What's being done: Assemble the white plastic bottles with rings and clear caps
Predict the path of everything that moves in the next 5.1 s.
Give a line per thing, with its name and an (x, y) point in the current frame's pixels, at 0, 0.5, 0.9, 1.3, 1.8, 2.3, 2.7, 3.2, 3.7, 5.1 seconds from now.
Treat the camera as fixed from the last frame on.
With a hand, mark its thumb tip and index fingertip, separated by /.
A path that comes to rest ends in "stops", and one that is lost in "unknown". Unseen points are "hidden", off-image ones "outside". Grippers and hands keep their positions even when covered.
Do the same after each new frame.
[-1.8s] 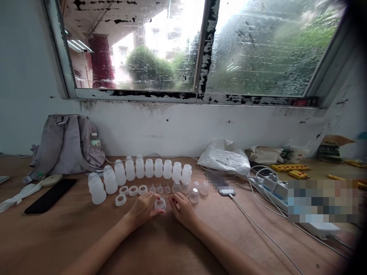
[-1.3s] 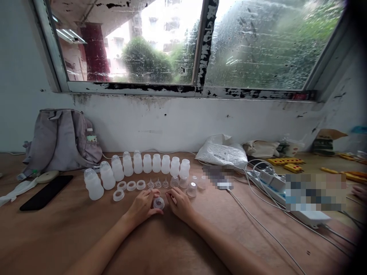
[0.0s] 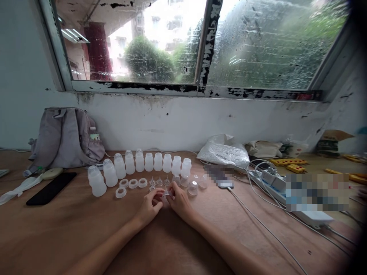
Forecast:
white plastic bottle: (149, 162) (149, 162) (150, 162) (153, 166) (159, 194) (158, 191) (158, 192) (161, 194) (159, 193) (160, 207)
white screw ring: (165, 198) (167, 196) (171, 195) (173, 193) (171, 184) (169, 184) (166, 189) (168, 193) (167, 191) (171, 190)
clear silicone nipple: (164, 196) (164, 196) (171, 194) (174, 192) (173, 182) (173, 183) (170, 188) (172, 192) (171, 190) (174, 185)
left hand: (161, 202)/(166, 194) (160, 206)/(168, 196) (152, 162)/(150, 154) (154, 163)/(154, 162) (165, 198)/(158, 180) (152, 195)/(158, 185) (152, 195)/(160, 184) (154, 197)/(163, 188) (153, 196)/(162, 187) (162, 195)/(171, 202)
right hand: (171, 196)/(169, 193) (173, 196)/(169, 191) (177, 197)/(166, 192) (175, 193)/(169, 189) (177, 182)/(173, 178) (175, 184)/(174, 181) (171, 188)/(171, 186) (173, 184)/(176, 198) (174, 189)/(178, 194) (173, 191)/(168, 184)

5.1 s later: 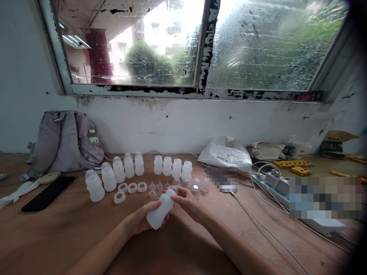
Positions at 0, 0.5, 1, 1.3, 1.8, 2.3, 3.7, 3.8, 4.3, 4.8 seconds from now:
white plastic bottle: (159, 213) (163, 207) (155, 196) (157, 198) (154, 194) (154, 197) (168, 204) (167, 203) (150, 165) (149, 164)
white screw ring: (170, 195) (171, 193) (161, 184) (166, 189) (166, 190) (168, 192) (170, 190) (168, 188) (150, 157) (149, 157)
clear bottle cap: (195, 191) (195, 191) (194, 192) (185, 183) (174, 188) (174, 190) (169, 186) (166, 183) (149, 153) (149, 153)
clear silicone nipple: (174, 189) (174, 188) (164, 179) (169, 185) (171, 188) (172, 190) hidden hidden hidden hidden
left hand: (161, 200)/(171, 207) (171, 212)/(171, 202) (161, 196)/(161, 192) (164, 203)/(162, 191) (159, 199)/(157, 189) (161, 202)/(158, 190) (170, 190)/(169, 181) (168, 182)/(167, 179) (151, 153)/(148, 151) (151, 153)/(149, 146)
right hand: (172, 196)/(167, 188) (173, 195)/(168, 187) (196, 190)/(194, 184) (187, 181)/(186, 179) (180, 186)/(178, 184) (178, 186)/(177, 188) (176, 188)/(173, 187) (176, 189)/(173, 187) (176, 190)/(173, 189) (176, 190)/(172, 190)

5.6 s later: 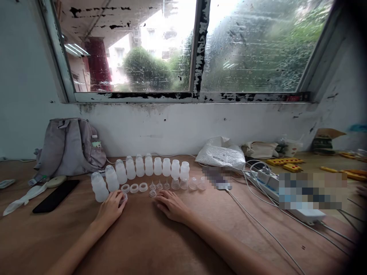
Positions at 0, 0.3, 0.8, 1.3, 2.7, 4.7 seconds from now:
white plastic bottle: (158, 166) (158, 166) (158, 166) (158, 166) (158, 166) (157, 181)
white screw ring: (123, 198) (133, 196) (155, 192) (156, 197) (167, 195) (175, 187)
clear silicone nipple: (153, 193) (153, 195) (161, 188) (156, 197) (166, 194) (174, 185)
left hand: (125, 200)/(125, 199) (134, 200)/(134, 197) (157, 196)/(158, 187) (159, 201)/(159, 189) (165, 202)/(168, 195) (157, 180)/(159, 175)
right hand: (160, 206)/(155, 199) (154, 207)/(150, 200) (167, 189)/(163, 192) (167, 191)/(164, 194) (172, 195)/(168, 190) (176, 186)/(172, 183)

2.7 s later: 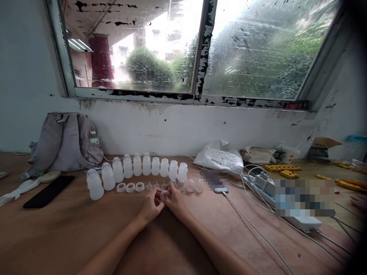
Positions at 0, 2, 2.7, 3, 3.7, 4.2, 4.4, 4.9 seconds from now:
white plastic bottle: (155, 167) (154, 181) (158, 194) (157, 191) (156, 191) (157, 192) (157, 194) (160, 196)
white screw ring: (164, 196) (173, 188) (172, 184) (168, 184) (165, 189) stops
clear silicone nipple: (163, 195) (171, 186) (175, 182) (172, 183) (169, 187) (170, 189) (171, 188) (171, 184)
left hand: (162, 203)/(164, 195) (155, 179)/(157, 174) (163, 200)/(159, 183) (157, 196)/(157, 182) (155, 196)/(159, 186) (156, 197)/(160, 187) (159, 200)/(160, 187) (164, 199)/(162, 186)
right hand: (168, 195)/(165, 190) (173, 187)/(170, 183) (177, 181)/(180, 173) (173, 183)/(171, 180) (169, 185)/(169, 188) (172, 186)/(177, 193) (174, 181)/(179, 194) (170, 187)/(167, 183)

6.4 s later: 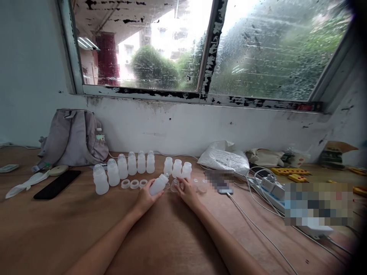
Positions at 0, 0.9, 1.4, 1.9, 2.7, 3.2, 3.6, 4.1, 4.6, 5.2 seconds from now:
white plastic bottle: (158, 186) (162, 191) (162, 193) (165, 202) (165, 203) (164, 205) (165, 204) (165, 193) (167, 193) (161, 162)
white screw ring: (164, 178) (170, 185) (171, 186) (176, 200) (176, 202) (176, 205) (176, 204) (168, 182) (168, 181) (161, 154)
clear bottle cap: (175, 186) (176, 182) (175, 184) (181, 199) (182, 202) (181, 205) (182, 203) (169, 178) (169, 176) (161, 150)
clear silicone nipple: (167, 174) (174, 183) (175, 184) hidden hidden hidden hidden hidden hidden hidden
left hand: (163, 191)/(157, 180) (164, 199)/(163, 184) (166, 201)/(165, 186) (167, 211)/(172, 193) (165, 213)/(170, 193) (165, 215)/(172, 196) (166, 214)/(170, 195) (166, 200)/(166, 188) (171, 184)/(169, 172) (164, 153)/(161, 149)
right hand: (176, 185)/(175, 179) (182, 179)/(180, 176) (180, 181)/(178, 178) (181, 178)/(175, 192) (181, 178)/(175, 195) (180, 179)/(174, 197) (180, 178)/(175, 195) (184, 176)/(174, 179) (180, 180)/(174, 184) (168, 188)/(168, 193)

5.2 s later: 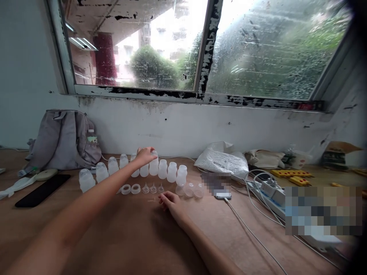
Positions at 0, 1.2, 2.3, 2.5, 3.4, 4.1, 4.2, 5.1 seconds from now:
white plastic bottle: (163, 169) (163, 169) (163, 169) (163, 169) (163, 169) (163, 169) (163, 169) (161, 197)
white screw ring: (136, 189) (135, 190) (150, 206) (150, 207) (160, 202) (155, 196) (149, 190) (137, 185)
clear silicone nipple: (161, 188) (161, 188) (152, 203) (152, 203) (160, 199) (155, 194) (150, 188) (139, 183)
left hand: (157, 156)/(155, 151) (139, 191)/(136, 185) (154, 211)/(154, 199) (152, 200)/(153, 201) (158, 199)/(162, 199) (152, 190)/(155, 193) (145, 185)/(148, 189) (135, 183)/(137, 186)
right hand: (160, 195)/(159, 200) (160, 199)/(157, 194) (161, 204)/(157, 201) (163, 205)/(157, 198) (163, 201)/(165, 200) (160, 194)/(159, 192) (158, 189)/(158, 182) (161, 186)/(160, 184)

